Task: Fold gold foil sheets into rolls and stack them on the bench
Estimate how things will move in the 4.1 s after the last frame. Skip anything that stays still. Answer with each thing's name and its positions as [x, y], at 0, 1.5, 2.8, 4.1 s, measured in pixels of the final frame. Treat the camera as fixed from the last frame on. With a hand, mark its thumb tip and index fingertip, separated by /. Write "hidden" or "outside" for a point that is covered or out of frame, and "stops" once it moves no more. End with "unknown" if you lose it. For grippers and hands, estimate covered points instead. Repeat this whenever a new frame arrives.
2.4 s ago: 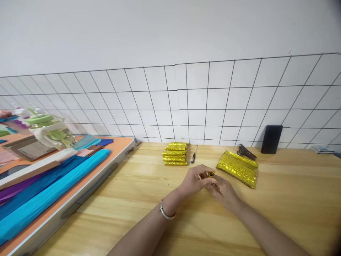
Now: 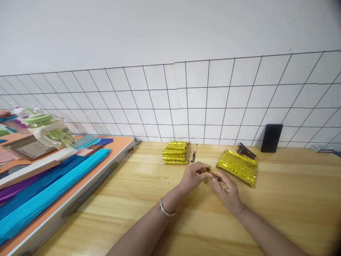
folded gold foil roll: [208, 174] [209, 172] [190, 150] [179, 145]
left hand: [213, 175]/[210, 168] [214, 175]/[211, 168] [193, 154]/[194, 146] [179, 142]/[177, 144]
right hand: [215, 180]/[212, 173] [208, 182]/[207, 178] [207, 181]/[206, 171] [207, 183]/[203, 181]

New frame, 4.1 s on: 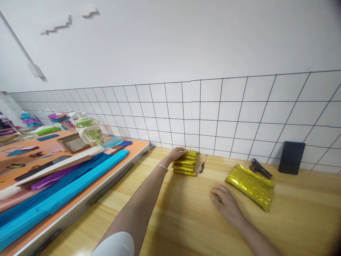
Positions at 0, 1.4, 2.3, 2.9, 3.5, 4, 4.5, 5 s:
gold foil sheet with tan backing: [250, 186] [250, 186] [248, 189] [233, 224] [225, 226] [226, 240] [213, 240] [216, 240]
left hand: [188, 151]/[187, 152] [215, 200]/[216, 194] [215, 202]/[217, 200] [204, 190]/[205, 179] [208, 197]/[203, 181] [223, 221]/[225, 205] [225, 230]/[225, 202] [215, 240]/[216, 213]
right hand: [214, 197]/[210, 194] [247, 187]/[249, 174] [258, 192]/[259, 192] [247, 200]/[247, 202] [233, 203]/[232, 199] [223, 208]/[221, 190] [214, 215]/[212, 197] [224, 222]/[223, 200]

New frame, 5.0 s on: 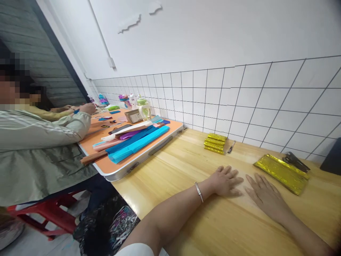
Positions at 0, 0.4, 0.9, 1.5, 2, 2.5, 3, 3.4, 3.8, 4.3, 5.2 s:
gold foil sheet with tan backing: [245, 193] [243, 187] [243, 184] [247, 182] [246, 180] stops
left hand: [242, 195]/[244, 180] [240, 200]/[243, 192] [239, 195]/[240, 194] [236, 188]/[240, 181] [233, 175]/[233, 176] [236, 172]/[233, 172] [235, 172]/[232, 172] [236, 172]/[233, 171] [237, 174]/[235, 173] [239, 173]/[237, 173] [238, 167]/[236, 168]

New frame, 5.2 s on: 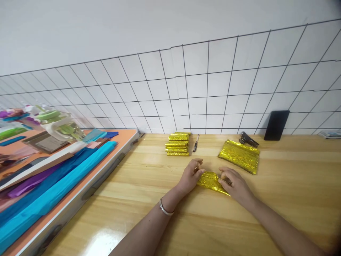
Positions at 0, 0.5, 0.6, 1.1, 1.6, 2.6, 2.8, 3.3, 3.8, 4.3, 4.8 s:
gold foil sheet with tan backing: [212, 181] [216, 184] [216, 184] [219, 176] [220, 175] [219, 176] [218, 176] [218, 177] [218, 175] [219, 175] [216, 178]
left hand: [203, 170]/[201, 172] [206, 171]/[206, 172] [208, 173]/[206, 164] [208, 173]/[211, 170] [208, 171]/[210, 168] [200, 168]/[201, 174] [200, 168]/[199, 175] [199, 168]/[199, 176] [199, 169]/[202, 168] [201, 169]/[201, 167] [198, 167]/[199, 170]
right hand: [222, 181]/[224, 182] [222, 182]/[226, 184] [224, 180]/[226, 180] [232, 176]/[230, 172] [234, 171]/[228, 164] [236, 172]/[233, 172] [237, 172]/[234, 174] [236, 172]/[236, 176] [235, 171]/[233, 171] [235, 170]/[233, 169] [230, 172]/[233, 179]

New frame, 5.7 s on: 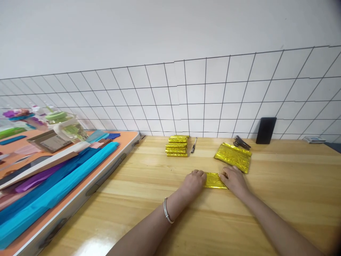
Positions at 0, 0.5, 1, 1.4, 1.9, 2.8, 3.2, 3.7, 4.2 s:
gold foil sheet with tan backing: [210, 180] [210, 180] [208, 180] [207, 181] [207, 180] [205, 175] [204, 173] stops
left hand: [206, 181]/[207, 180] [225, 213]/[218, 183] [220, 213]/[217, 184] [202, 212]/[203, 185] unknown
right hand: [222, 174]/[225, 177] [225, 172]/[222, 171] [209, 195]/[206, 176] [214, 198]/[211, 178] [212, 207]/[205, 187] [222, 190]/[215, 180] [213, 182]/[212, 176] [211, 176]/[209, 178] [212, 177]/[209, 178]

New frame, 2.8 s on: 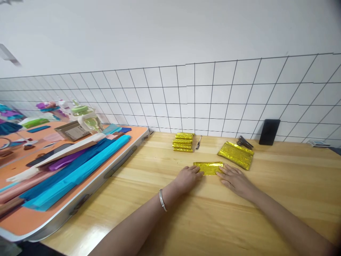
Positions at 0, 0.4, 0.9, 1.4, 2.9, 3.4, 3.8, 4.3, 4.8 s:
left hand: [200, 179]/[202, 176] [199, 174]/[200, 175] [208, 173]/[208, 174] [201, 170]/[202, 170] [196, 169]/[196, 169] [195, 164]/[196, 165] [197, 166]/[201, 164] [202, 175]/[206, 168] [203, 171]/[205, 171]
right hand: [224, 182]/[218, 174] [215, 175]/[215, 170] [214, 170]/[212, 172] [215, 171]/[212, 172] [220, 171]/[215, 170] [220, 169]/[215, 167] [220, 168]/[214, 167] [220, 168]/[215, 167] [217, 168]/[217, 169]

